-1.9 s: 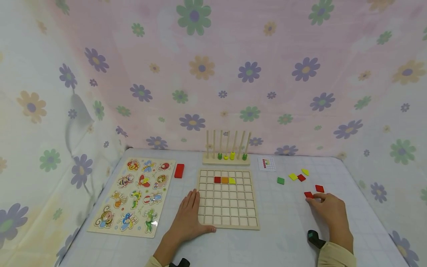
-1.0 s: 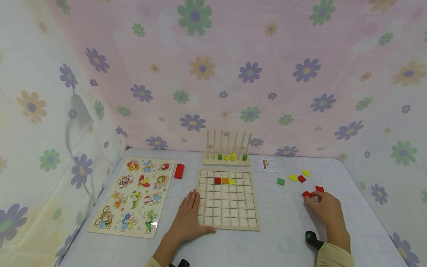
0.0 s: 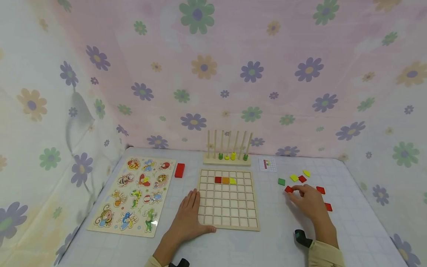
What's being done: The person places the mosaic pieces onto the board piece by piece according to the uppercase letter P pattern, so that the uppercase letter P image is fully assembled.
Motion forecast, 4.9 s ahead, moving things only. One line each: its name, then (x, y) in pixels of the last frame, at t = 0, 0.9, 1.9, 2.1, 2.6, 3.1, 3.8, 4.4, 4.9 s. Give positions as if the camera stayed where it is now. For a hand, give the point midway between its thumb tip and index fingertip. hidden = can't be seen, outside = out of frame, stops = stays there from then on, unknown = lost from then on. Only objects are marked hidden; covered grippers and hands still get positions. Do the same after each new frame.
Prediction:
red square mosaic tile: (289, 190) (258, 185) (229, 187) (226, 185) (220, 187) stops
right hand: (294, 195) (263, 189) (235, 189) (231, 188) (225, 189) stops

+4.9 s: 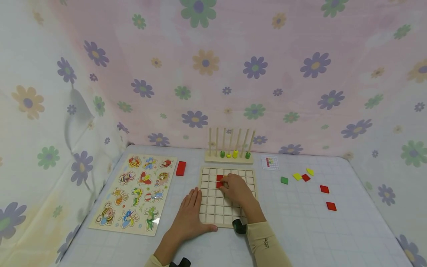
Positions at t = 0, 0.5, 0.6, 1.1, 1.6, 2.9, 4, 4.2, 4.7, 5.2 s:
red square mosaic tile: (331, 206) (331, 206) (331, 206) (331, 206) (331, 206) hidden (331, 206) (331, 206) (330, 205) (323, 200)
right hand: (224, 188) (224, 189) (224, 188) (227, 184) (251, 182) (306, 193) (338, 210) (338, 211) (338, 211) (329, 204)

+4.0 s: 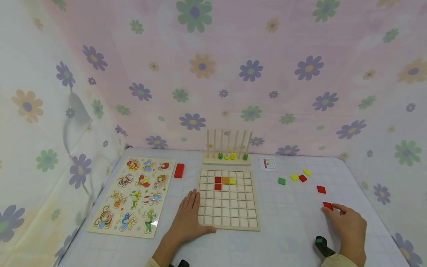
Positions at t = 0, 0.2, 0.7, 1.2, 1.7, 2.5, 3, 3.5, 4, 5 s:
red square mosaic tile: (328, 205) (328, 206) (327, 204) (320, 199) (305, 193) (285, 188) (268, 185) (251, 185) (230, 188) (217, 194)
right hand: (334, 209) (334, 210) (334, 210) (326, 204) (311, 196) (290, 192) (272, 188) (255, 188) (235, 191) (222, 197)

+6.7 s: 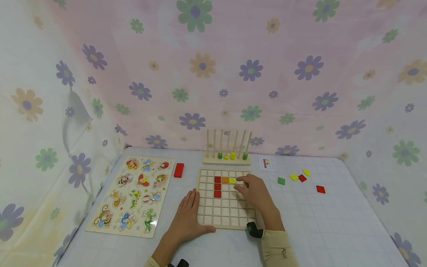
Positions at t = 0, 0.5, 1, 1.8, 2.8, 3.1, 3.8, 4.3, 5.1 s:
red square mosaic tile: (320, 189) (320, 189) (320, 189) (320, 189) (319, 189) (313, 183) (282, 175) (259, 177) (225, 189)
right hand: (239, 185) (271, 180) (306, 184) (327, 190) (326, 193) (319, 186) (287, 179) (263, 180) (229, 192)

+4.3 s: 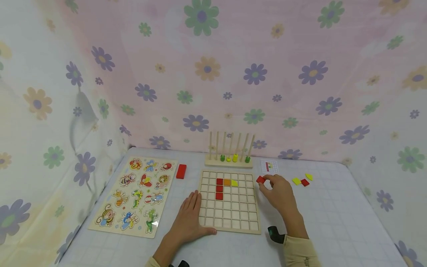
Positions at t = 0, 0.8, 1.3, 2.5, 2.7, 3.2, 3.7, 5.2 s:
red square mosaic tile: (261, 180) (227, 191) (219, 202) stops
right hand: (265, 183) (231, 194) (223, 204) (221, 205) (220, 205) (230, 197) (256, 187) (312, 185)

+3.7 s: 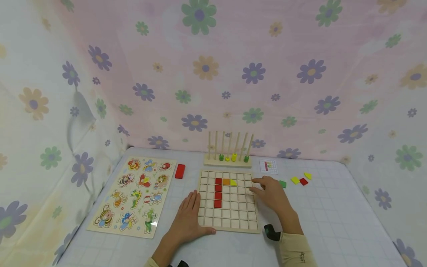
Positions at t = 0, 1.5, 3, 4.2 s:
red square mosaic tile: (304, 181) (304, 181) (298, 181) (262, 185)
right hand: (255, 186) (311, 184) (304, 185) (267, 188)

